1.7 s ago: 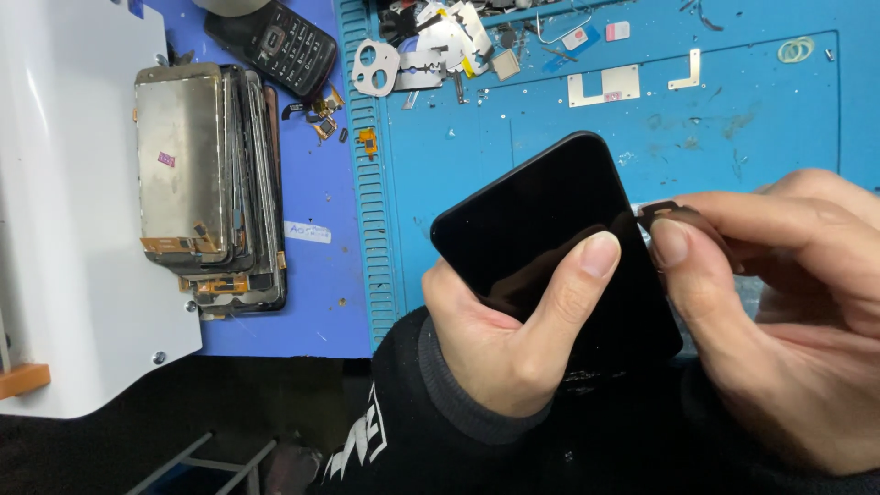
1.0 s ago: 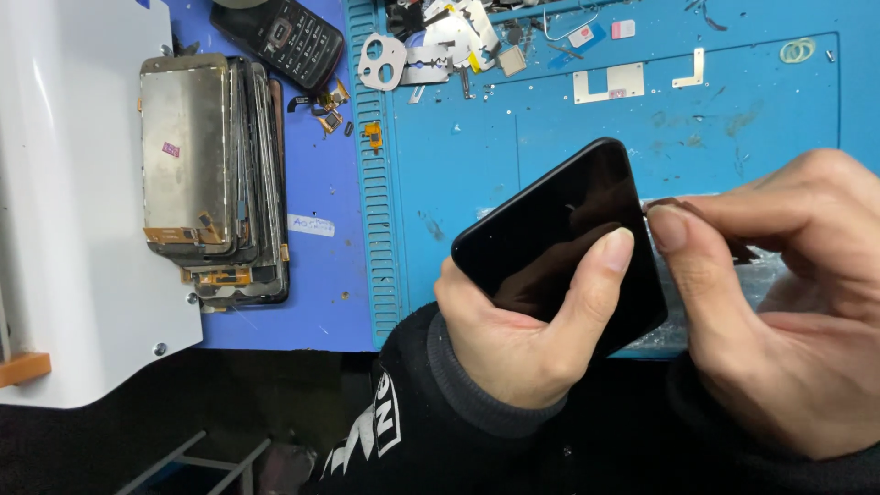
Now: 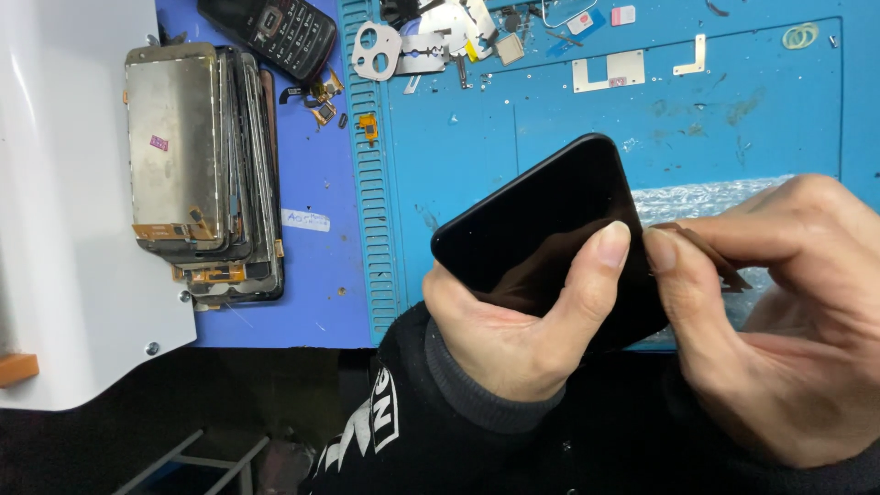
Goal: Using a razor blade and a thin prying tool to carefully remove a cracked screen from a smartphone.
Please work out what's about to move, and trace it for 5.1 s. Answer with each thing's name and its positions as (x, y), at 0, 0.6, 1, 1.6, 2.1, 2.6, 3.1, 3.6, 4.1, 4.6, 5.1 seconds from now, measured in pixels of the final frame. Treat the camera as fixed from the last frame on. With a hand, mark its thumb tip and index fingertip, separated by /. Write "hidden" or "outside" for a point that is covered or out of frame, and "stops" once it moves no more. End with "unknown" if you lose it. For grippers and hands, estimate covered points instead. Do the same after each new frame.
black smartphone with cracked screen: (557, 249) (538, 237) (541, 237) (559, 254) (546, 273) (528, 268) (549, 251) (560, 260) (589, 271) (539, 265) (539, 246)
thin razor blade: (690, 242) (682, 280) (683, 275) (694, 244) (664, 230) (670, 290) (684, 268) (693, 236) (738, 211) (757, 242) (668, 286)
left hand: (612, 242)/(597, 214) (586, 208)/(577, 205) (583, 213)/(576, 214) (622, 250)/(608, 226) (600, 233)/(589, 239) (557, 208)/(543, 235) (614, 224)/(602, 247) (631, 249)/(617, 238) (658, 275)/(650, 221) (543, 222)/(523, 264) (541, 209)/(541, 246)
right hand: (660, 245)/(676, 244) (665, 274)/(676, 262) (661, 260)/(680, 265) (677, 230)/(696, 237) (646, 216)/(671, 208) (650, 272)/(673, 268) (660, 244)/(692, 249) (668, 204)/(700, 213) (693, 185)/(720, 200) (750, 241)/(752, 217) (675, 284)/(668, 269)

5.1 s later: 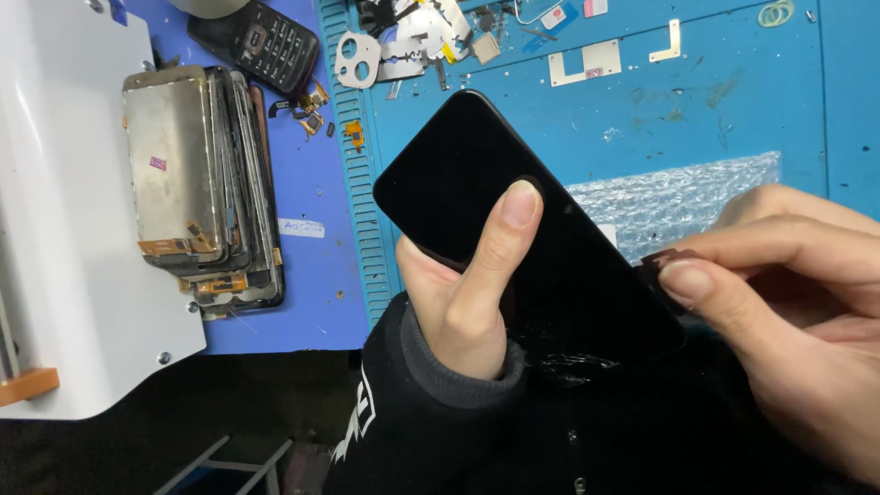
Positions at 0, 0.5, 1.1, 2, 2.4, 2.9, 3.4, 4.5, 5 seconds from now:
black smartphone with cracked screen: (525, 237) (519, 214) (520, 219) (524, 220) (522, 218) (525, 218) (524, 222) (529, 232) (532, 231)
thin razor blade: (665, 269) (674, 266) (660, 250) (679, 246) (657, 248) (654, 246) (648, 235) (626, 185) (640, 217)
left hand: (524, 198)/(528, 236) (549, 192)/(545, 225) (569, 198)/(559, 201) (574, 206)/(567, 213) (574, 206)/(558, 199) (577, 203)/(570, 210) (581, 208)/(576, 219) (598, 231)/(570, 186) (603, 231)/(578, 198)
right hand: (673, 267)/(665, 252) (675, 261)/(662, 245) (653, 247)/(664, 231) (680, 250)/(682, 224) (660, 250)/(666, 232) (660, 250)/(666, 238) (651, 236)/(659, 226) (628, 197)/(644, 194) (639, 227)/(649, 207)

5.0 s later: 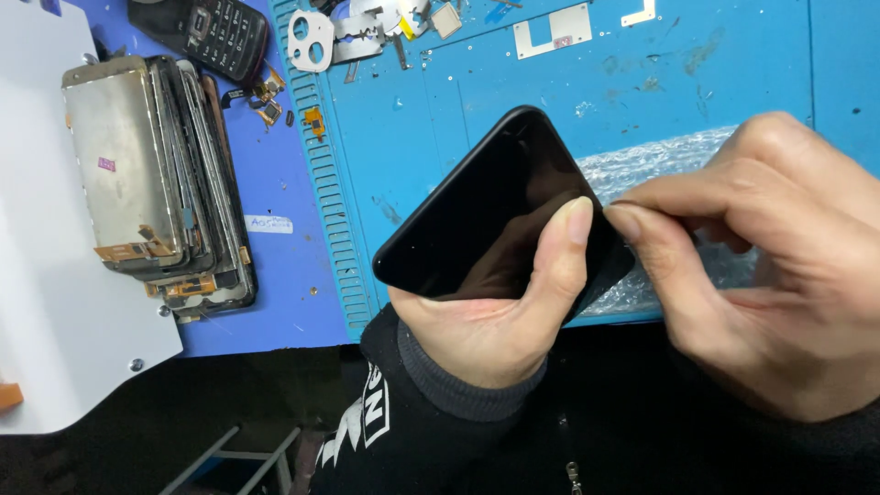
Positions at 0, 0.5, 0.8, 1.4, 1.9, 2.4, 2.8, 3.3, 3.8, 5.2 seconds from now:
black smartphone with cracked screen: (509, 226) (508, 217) (509, 223) (516, 248) (517, 253) (523, 243) (498, 229) (494, 216) (501, 224) (504, 228)
thin razor blade: (627, 205) (651, 246) (654, 251) (631, 218) (621, 194) (636, 216) (642, 248) (647, 240) (621, 192) (689, 200)
left hand: (585, 223)/(557, 187) (579, 213)/(556, 190) (577, 214)/(554, 191) (577, 206)/(566, 206) (581, 223)/(566, 196) (584, 218)/(560, 179) (570, 212)/(539, 181) (566, 206)/(548, 195) (579, 223)/(551, 198) (557, 225)/(536, 209)
right hand: (626, 214)/(636, 194) (652, 248)/(662, 226) (659, 264)/(669, 244) (639, 218)/(652, 203) (626, 200)/(641, 179) (637, 227)/(653, 205) (640, 250)/(651, 234) (644, 241)/(663, 231) (628, 182)/(637, 177) (726, 200)/(692, 194)

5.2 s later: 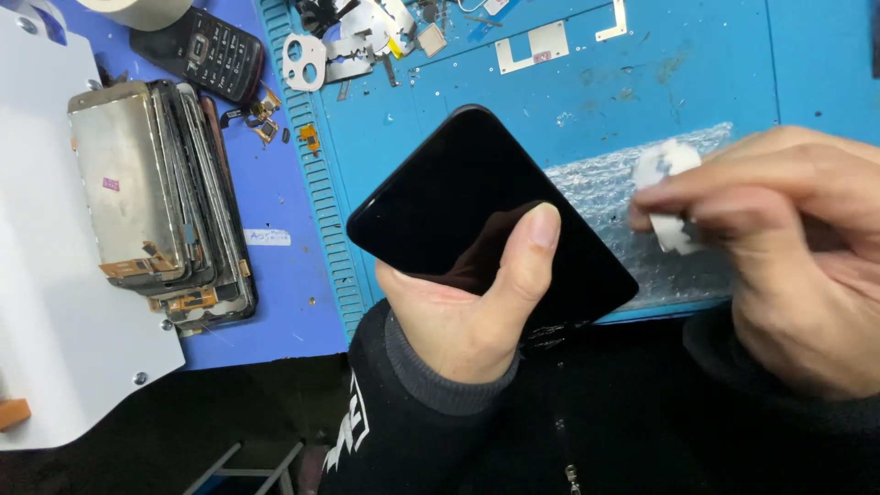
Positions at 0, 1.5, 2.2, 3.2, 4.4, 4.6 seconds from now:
black smartphone with cracked screen: (495, 228) (518, 237) (519, 239) (521, 236) (521, 248) (519, 247)
thin razor blade: (668, 197) (607, 162) (617, 193) (623, 213) (617, 195) (612, 181)
left hand: (545, 224)/(525, 210) (574, 231)/(561, 199) (580, 239)/(561, 193) (580, 237)/(554, 199) (588, 250)/(563, 202) (587, 249)/(563, 202)
right hand: (703, 196)/(671, 190) (623, 175)/(624, 175) (622, 210)/(629, 201) (633, 217)/(639, 201) (624, 196)/(636, 202) (620, 182)/(634, 193)

